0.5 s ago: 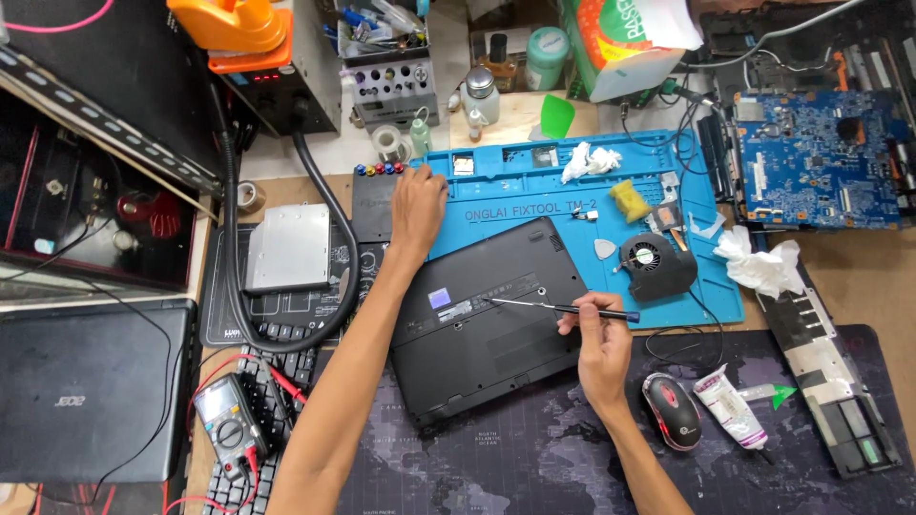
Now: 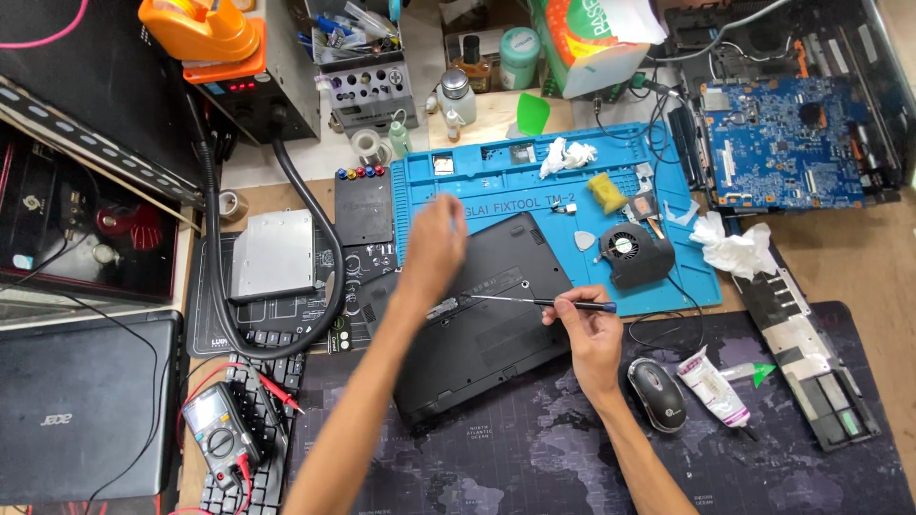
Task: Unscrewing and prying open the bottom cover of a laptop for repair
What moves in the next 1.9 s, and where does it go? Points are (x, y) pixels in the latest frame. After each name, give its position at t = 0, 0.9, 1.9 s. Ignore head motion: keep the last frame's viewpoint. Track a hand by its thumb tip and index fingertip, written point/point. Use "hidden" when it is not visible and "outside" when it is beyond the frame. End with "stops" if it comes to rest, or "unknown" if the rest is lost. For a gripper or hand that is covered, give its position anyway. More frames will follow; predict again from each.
screwdriver with dark blue handle: (547, 302) (523, 323) (524, 324)
left hand: (459, 219)/(463, 218) (500, 314)/(501, 313) (497, 314)/(500, 316)
right hand: (561, 299)/(561, 299) (639, 397)/(636, 374) (638, 394)/(642, 373)

